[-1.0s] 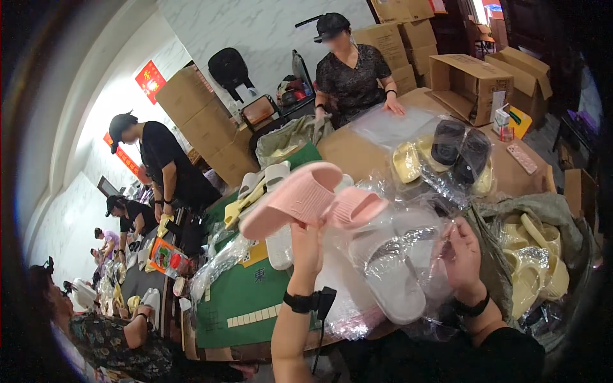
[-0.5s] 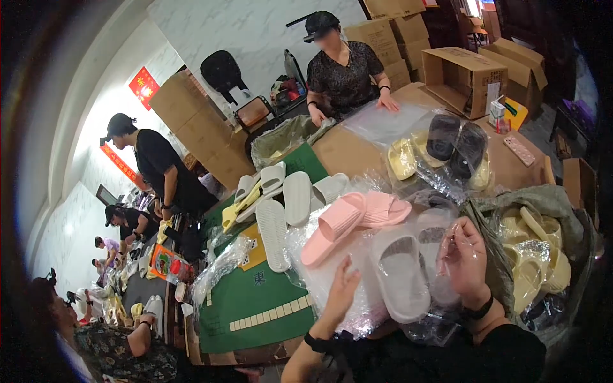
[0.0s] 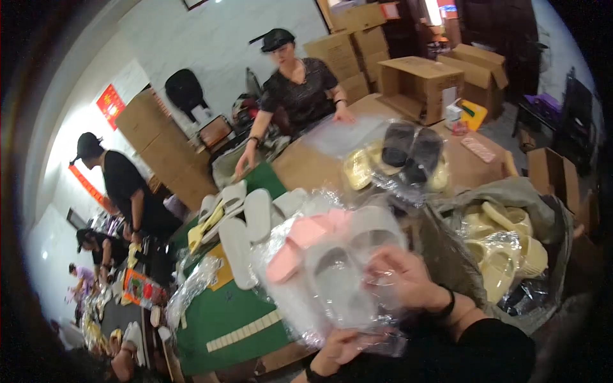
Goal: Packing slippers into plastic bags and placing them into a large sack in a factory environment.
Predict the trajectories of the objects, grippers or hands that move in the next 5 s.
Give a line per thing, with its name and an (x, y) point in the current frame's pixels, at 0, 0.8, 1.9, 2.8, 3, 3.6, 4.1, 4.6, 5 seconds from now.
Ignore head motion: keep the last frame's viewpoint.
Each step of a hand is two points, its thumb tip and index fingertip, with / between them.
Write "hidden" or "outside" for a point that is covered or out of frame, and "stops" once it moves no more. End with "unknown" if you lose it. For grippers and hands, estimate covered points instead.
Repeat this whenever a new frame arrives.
pair of light grey slippers in a clear plastic bag: (354, 268) (296, 269) (303, 257) (296, 258) (293, 257) (295, 257) (287, 288) (270, 312) (242, 363)
left hand: (354, 329)/(377, 314) (308, 323)/(322, 314) (296, 330)/(288, 322) (291, 318)/(274, 314) (292, 319)/(275, 315) (289, 323)/(280, 316) (294, 269)/(289, 261) (275, 281)/(274, 269) (272, 354)/(275, 342)
right hand: (373, 269)/(369, 265) (339, 333)/(299, 297) (352, 266)/(337, 259) (340, 272)/(326, 265) (343, 269)/(327, 262) (343, 278)/(332, 264) (331, 302)/(321, 294) (292, 325)/(278, 310) (267, 381)/(234, 357)

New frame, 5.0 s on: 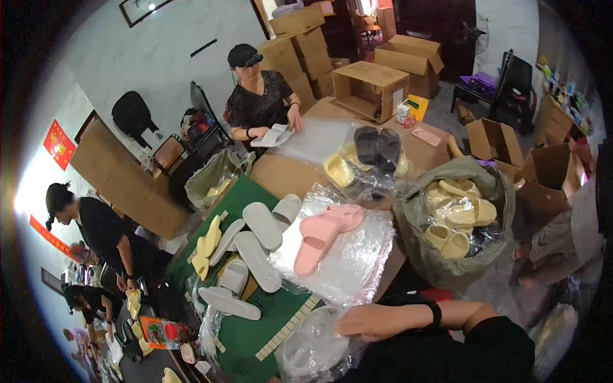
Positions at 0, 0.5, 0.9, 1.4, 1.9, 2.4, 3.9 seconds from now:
pair of light grey slippers in a clear plastic bag: (316, 345) (332, 281) (350, 222) (470, 218) (464, 256) stops
large grey-green woven sack: (455, 220) (455, 220) (455, 220) (455, 220) (479, 222) (472, 226) (464, 215)
pair of yellow slippers in a clear plastic bag: (345, 168) (345, 168) (345, 168) (345, 168) (345, 168) (345, 168) (354, 157)
left hand: (320, 334)/(319, 323) (383, 269)/(389, 258) (420, 245)/(427, 239) (427, 263)/(436, 262) (433, 259)/(437, 259) (440, 270)/(448, 267) (417, 262)/(422, 251)
right hand: (358, 336)/(332, 330) (366, 277)/(349, 266) (415, 199)/(409, 182) (454, 255)/(456, 251) (476, 290)/(478, 288) (497, 273)/(503, 271) (391, 151)/(389, 148)

